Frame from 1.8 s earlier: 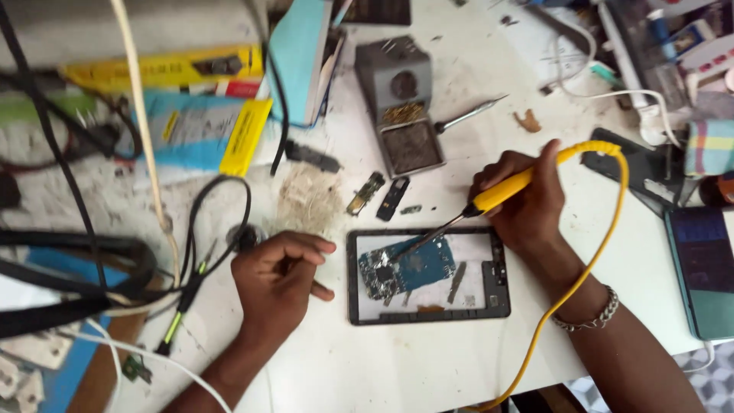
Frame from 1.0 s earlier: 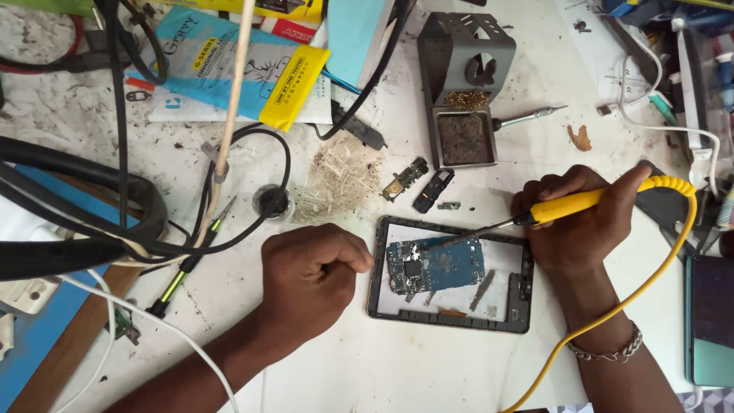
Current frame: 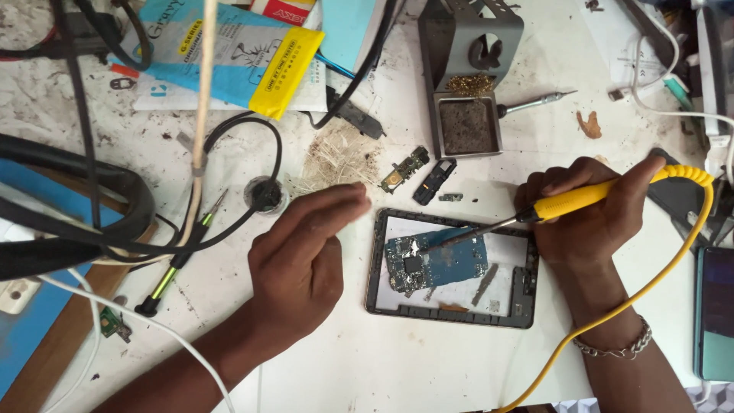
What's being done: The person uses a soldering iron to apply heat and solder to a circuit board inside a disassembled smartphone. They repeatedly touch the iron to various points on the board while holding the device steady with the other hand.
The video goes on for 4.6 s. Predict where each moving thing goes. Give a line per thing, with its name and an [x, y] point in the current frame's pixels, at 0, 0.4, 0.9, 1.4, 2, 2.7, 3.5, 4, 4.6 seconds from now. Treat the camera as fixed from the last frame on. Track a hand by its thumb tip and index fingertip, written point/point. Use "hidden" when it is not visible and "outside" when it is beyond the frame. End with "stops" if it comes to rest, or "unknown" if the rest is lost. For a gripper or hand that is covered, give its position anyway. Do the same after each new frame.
yellow soldering iron: [564, 203] [558, 206] [554, 205] [552, 212] [548, 210] [545, 216] [543, 212] [541, 210] [558, 208]
left hand: [330, 227]/[358, 207] [359, 250]/[375, 234] [412, 329]/[428, 219] [407, 307]/[425, 213] [387, 306]/[388, 214] [384, 294]/[374, 220] [391, 291]/[365, 205] [393, 295]/[374, 217] [406, 298]/[396, 217]
right hand: [665, 174]/[565, 212] [660, 173]/[557, 211] [659, 175]/[559, 210] [662, 176]/[553, 216] [583, 187]/[533, 205] [578, 184]/[530, 207] [572, 181]/[533, 206] [571, 179]/[528, 200] [598, 176]/[542, 188]

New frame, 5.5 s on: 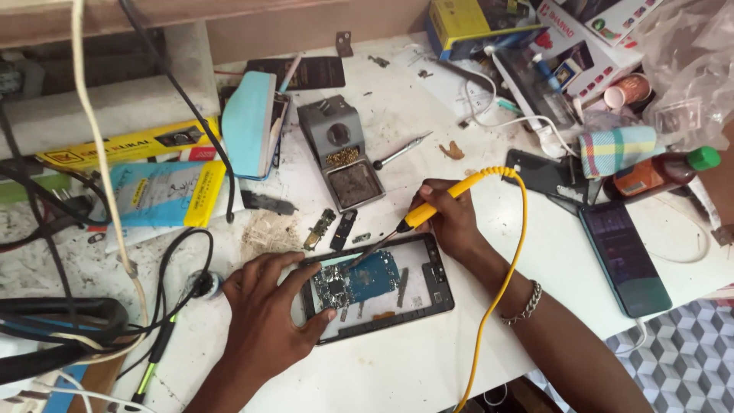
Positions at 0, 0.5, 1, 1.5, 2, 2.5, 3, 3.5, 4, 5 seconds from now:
right hand: [427, 189]/[419, 206] [426, 187]/[414, 209] [435, 186]/[430, 203] [443, 196]/[439, 205] [439, 196]/[437, 216] [437, 192]/[434, 215] [435, 193]/[429, 217] stops

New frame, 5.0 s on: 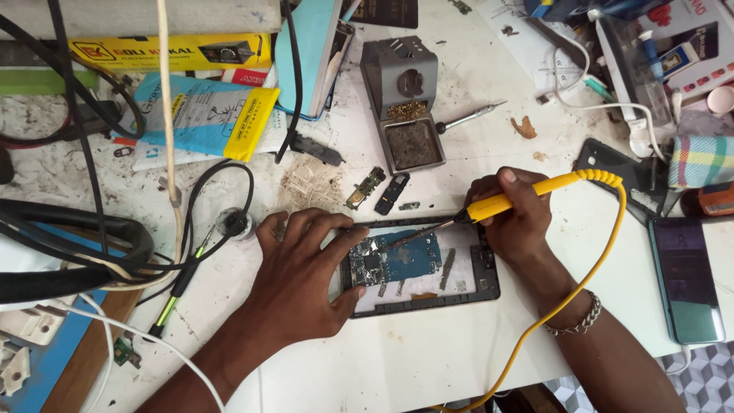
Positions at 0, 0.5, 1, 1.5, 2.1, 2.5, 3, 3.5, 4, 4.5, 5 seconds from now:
left hand: [358, 296]/[359, 232] [358, 297]/[362, 221] [357, 296]/[363, 218] stops

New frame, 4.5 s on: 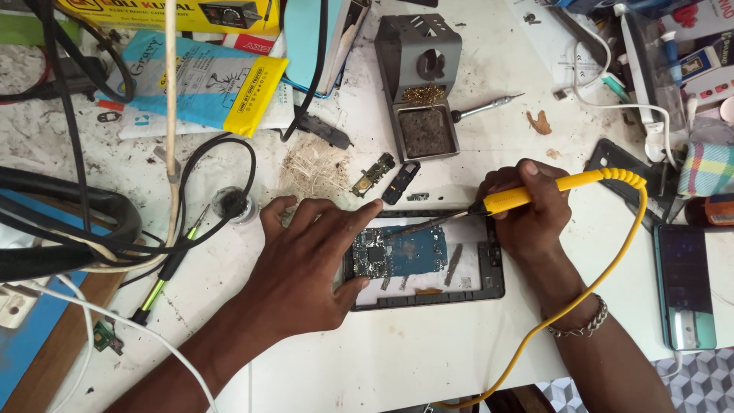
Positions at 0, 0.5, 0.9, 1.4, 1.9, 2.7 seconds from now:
right hand: [531, 170]/[511, 197] [534, 170]/[509, 197] [525, 176]/[512, 201] [538, 180]/[516, 204] [553, 165]/[521, 200] [561, 161]/[520, 196]

